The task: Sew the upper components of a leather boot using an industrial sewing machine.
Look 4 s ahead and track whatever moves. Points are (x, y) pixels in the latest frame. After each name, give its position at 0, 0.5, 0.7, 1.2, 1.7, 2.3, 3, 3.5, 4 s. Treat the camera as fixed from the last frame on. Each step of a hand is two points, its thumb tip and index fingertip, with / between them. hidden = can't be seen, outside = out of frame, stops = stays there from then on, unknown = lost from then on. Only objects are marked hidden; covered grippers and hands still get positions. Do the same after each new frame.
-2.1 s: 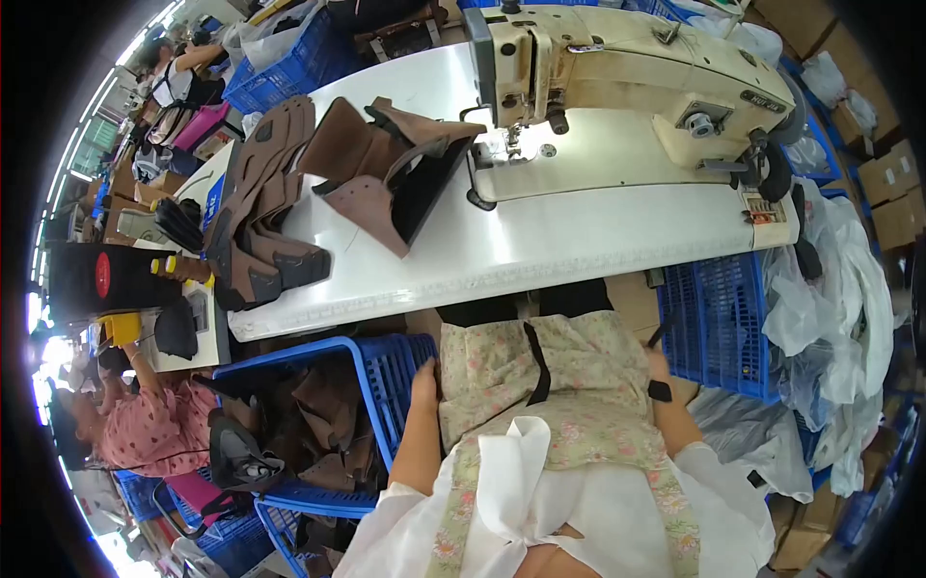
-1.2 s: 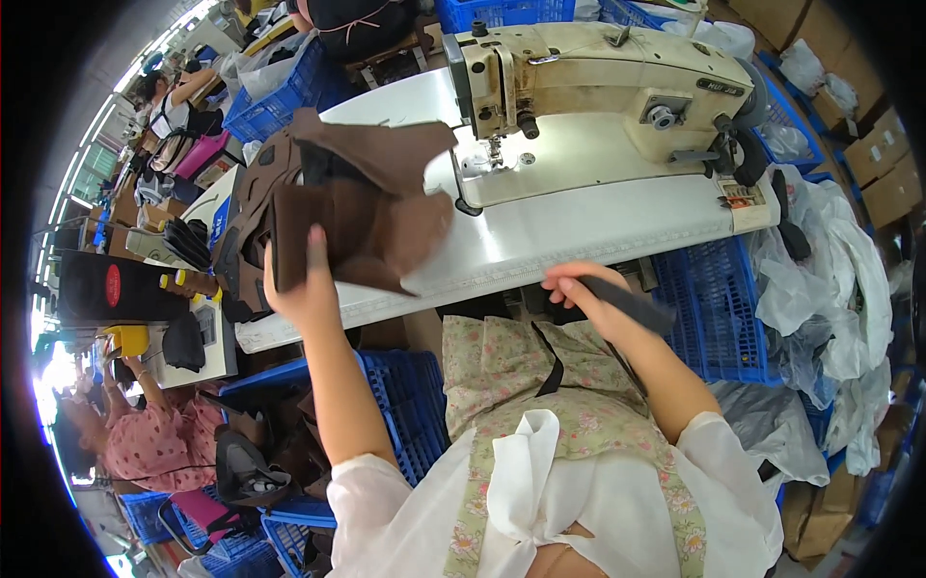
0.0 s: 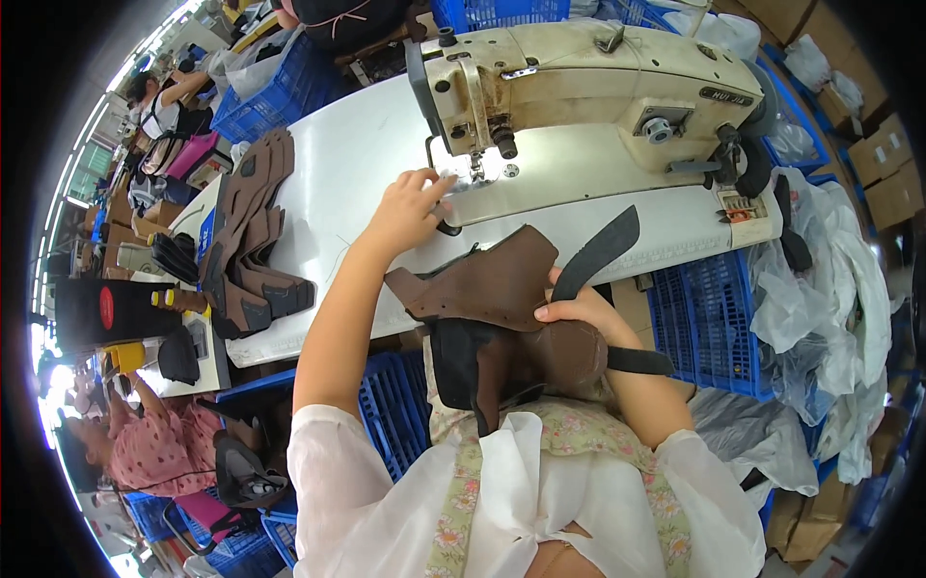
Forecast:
brown leather boot upper: (492, 318) (492, 305) (495, 308) (493, 308) (498, 310) (478, 310) (433, 286) stops
long black strip: (579, 269) (581, 260) (582, 260) (577, 257) (582, 256) (564, 256) (496, 229) (493, 227) (585, 230)
left hand: (446, 207)/(451, 180) (403, 169)/(388, 140) (422, 236)/(429, 199) (367, 253)/(364, 233) (362, 338)/(360, 319) (334, 300)/(328, 294) (419, 253)/(410, 191) (430, 268)/(458, 211) (448, 245)/(453, 213)
right hand: (539, 311)/(526, 272) (540, 298)/(523, 262) (543, 298)/(523, 259) (543, 298)/(519, 258) (545, 296)/(523, 254) (525, 299)/(497, 261) (464, 274)/(471, 257) (469, 274)/(470, 257) (553, 233)/(560, 224)

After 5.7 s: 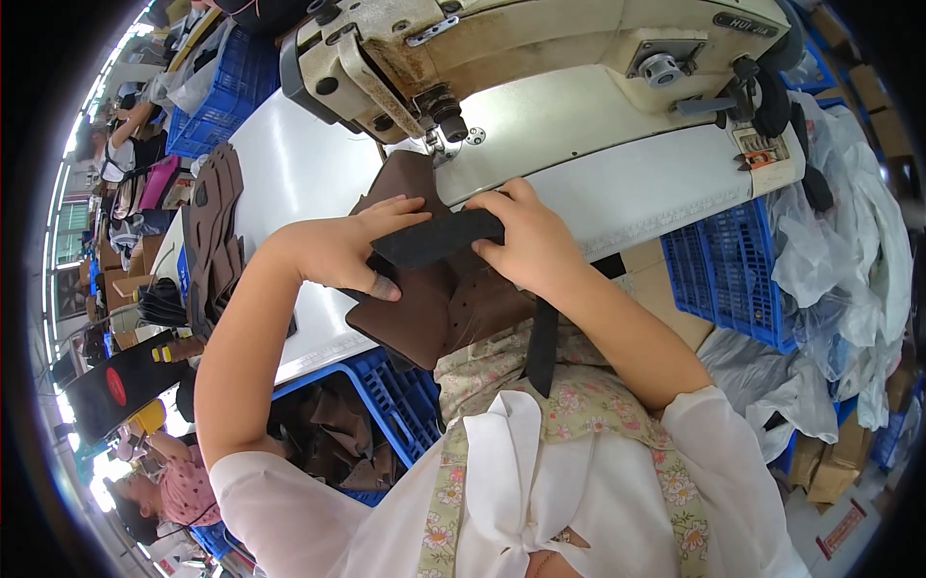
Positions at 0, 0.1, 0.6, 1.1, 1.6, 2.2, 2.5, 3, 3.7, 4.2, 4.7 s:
brown leather boot upper: (431, 282) (433, 286) (427, 285) (434, 270) (435, 273) (432, 281) (436, 280) (447, 261) (470, 261) stops
long black strip: (470, 228) (471, 231) (476, 231) (547, 137) (572, 159) (638, 342) (503, 343) (529, 307) (557, 273) (567, 257) (573, 254)
left hand: (391, 288)/(426, 214) (401, 290)/(431, 220) (413, 245)/(421, 194) (420, 233)/(423, 190) (425, 238)/(461, 203) (426, 239)/(428, 206) (425, 244)/(421, 212) (427, 228)/(418, 187) (443, 219)/(424, 184) (448, 215)/(428, 180) (450, 223)/(429, 175)
right hand: (483, 248)/(476, 209) (482, 248)/(475, 209) (476, 249)/(481, 207) (545, 165)/(554, 121) (555, 170)/(540, 139) (558, 194)/(519, 171) (483, 234)/(459, 207) (485, 210)/(479, 192) (488, 172)/(480, 163) (480, 174)/(486, 167) (483, 172)/(478, 164)

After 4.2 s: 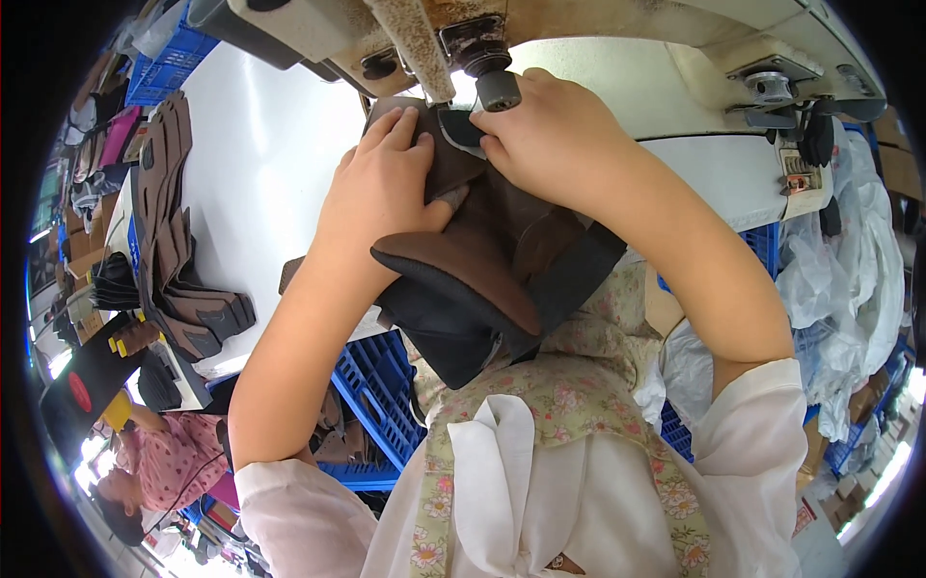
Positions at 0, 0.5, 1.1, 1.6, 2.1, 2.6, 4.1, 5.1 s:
brown leather boot upper: (470, 246) (470, 247) (471, 247) (477, 239) (478, 234) (480, 231) (475, 225) (472, 222)
long black strip: (590, 260) (595, 255) (586, 292) (586, 271) (589, 262) (592, 254) (591, 246) (587, 241)
left hand: (447, 190)/(424, 142) (449, 200)/(425, 134) (455, 209)/(426, 136) (444, 192)/(426, 125) (442, 188)/(425, 126) (439, 180)/(426, 117) (439, 175)/(433, 116) (442, 175)/(438, 118)
right hand: (495, 141)/(502, 133) (497, 138)/(491, 126) (499, 155)/(497, 143) (495, 135)/(501, 121) (494, 122)/(499, 116) (485, 121)/(489, 102) stops

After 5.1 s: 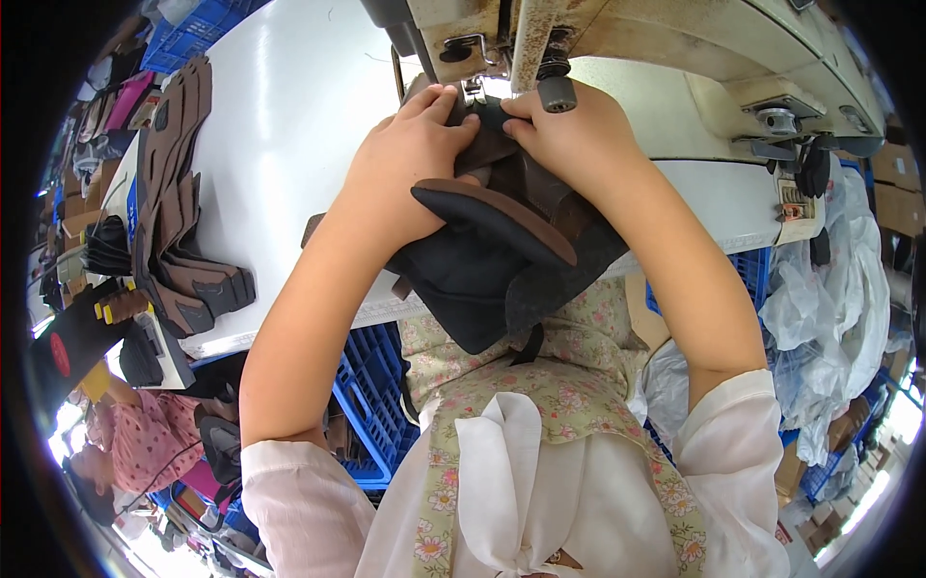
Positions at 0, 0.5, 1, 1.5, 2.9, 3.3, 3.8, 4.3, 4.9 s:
brown leather boot upper: (489, 220) (487, 218) (480, 220) (477, 219) (475, 205) (467, 194) (468, 204) (459, 202) (455, 190)
long black strip: (596, 249) (591, 252) (596, 247) (597, 240) (588, 229) (576, 230) (578, 226) (560, 237) (545, 230)
left hand: (468, 171)/(469, 115) (462, 171)/(467, 114) (469, 178)/(475, 136) (459, 182)/(464, 143) (458, 155)/(464, 123) (457, 147)/(462, 115) (459, 183)/(464, 129) (416, 160)/(455, 127) (397, 145)/(464, 124)
right hand: (513, 123)/(514, 104) (511, 125)/(510, 105) (508, 129)/(507, 118) (515, 149)/(510, 125) (519, 138)/(516, 132) (513, 127)/(519, 121) (506, 144)/(512, 125) (512, 138)/(523, 133) (509, 128)/(516, 120)

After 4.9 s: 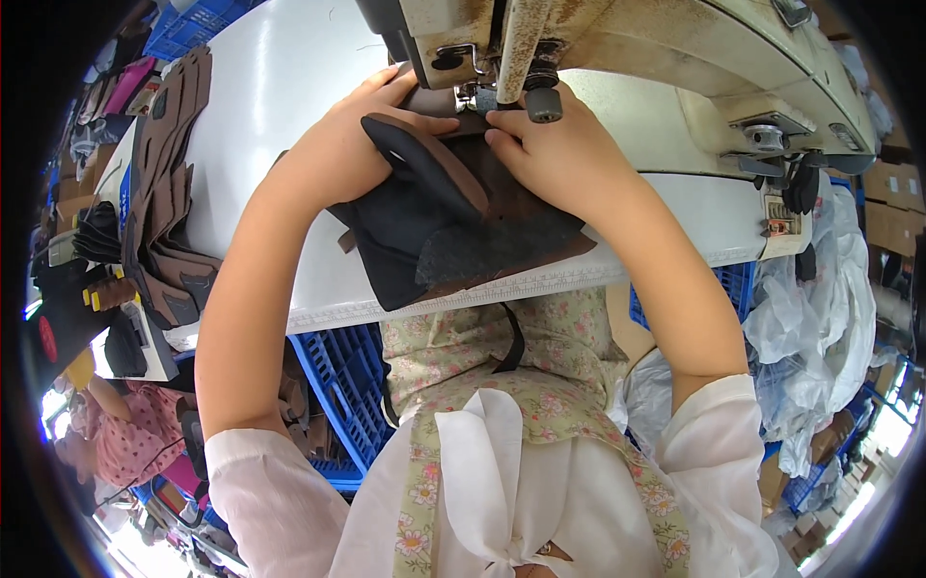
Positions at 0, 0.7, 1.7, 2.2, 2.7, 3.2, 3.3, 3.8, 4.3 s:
brown leather boot upper: (441, 195) (430, 184) (469, 184) (444, 182) (436, 182) (442, 187) (436, 187) (404, 175) (388, 181)
long black strip: (528, 238) (511, 237) (488, 214) (536, 181) (522, 154) (508, 113) (497, 111) (543, 150) (532, 151)
left hand: (387, 148)/(453, 130) (392, 121)/(413, 99) (424, 228)/(463, 166) (407, 227)/(443, 186) (474, 190)/(476, 145) (435, 173)/(448, 152) (425, 182)/(438, 159) (510, 180)/(502, 137) (491, 170)/(493, 144)
right hand: (498, 136)/(505, 129) (495, 135)/(501, 121) (487, 150)/(493, 136) (569, 178)/(523, 141) (563, 128)/(516, 118) (533, 153)/(501, 136) (531, 140)/(498, 126) (538, 149)/(519, 135) (538, 158)/(519, 130)

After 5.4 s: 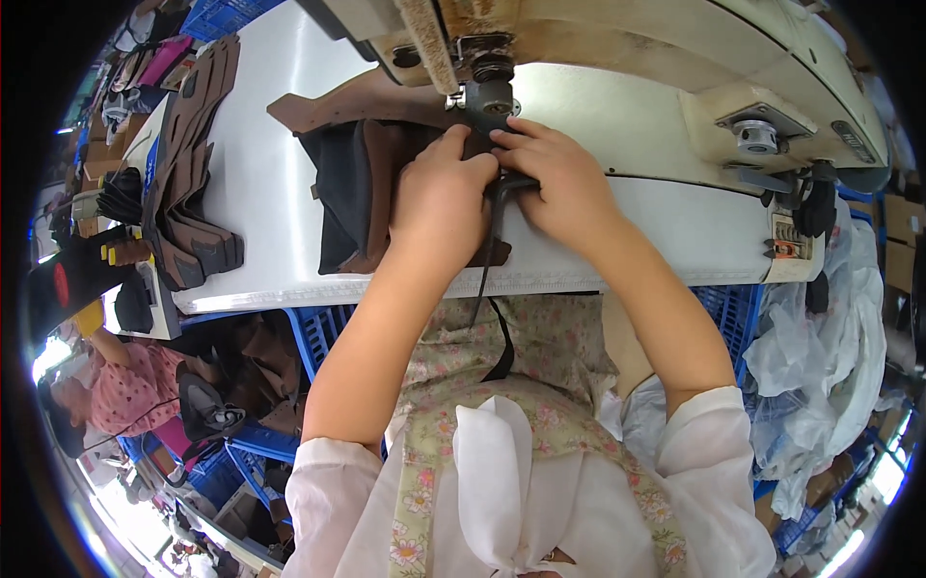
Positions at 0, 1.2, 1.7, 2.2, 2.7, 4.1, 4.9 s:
brown leather boot upper: (383, 181) (392, 171) (386, 166) (379, 155) (373, 149) (364, 136) (361, 130)
long black strip: (506, 181) (523, 183) (519, 185) (500, 186) (475, 187) (471, 183) (468, 177)
left hand: (474, 190)/(486, 167) (482, 190)/(494, 166) (476, 186)/(487, 163) (463, 179)/(479, 159) (446, 174)/(462, 160) (413, 181)/(450, 156) (418, 166)/(447, 148)
right hand: (524, 184)/(504, 160) (540, 185)/(511, 155) (536, 186)/(508, 156) (524, 186)/(499, 154) (505, 189)/(488, 155) (494, 200)/(481, 165) unknown

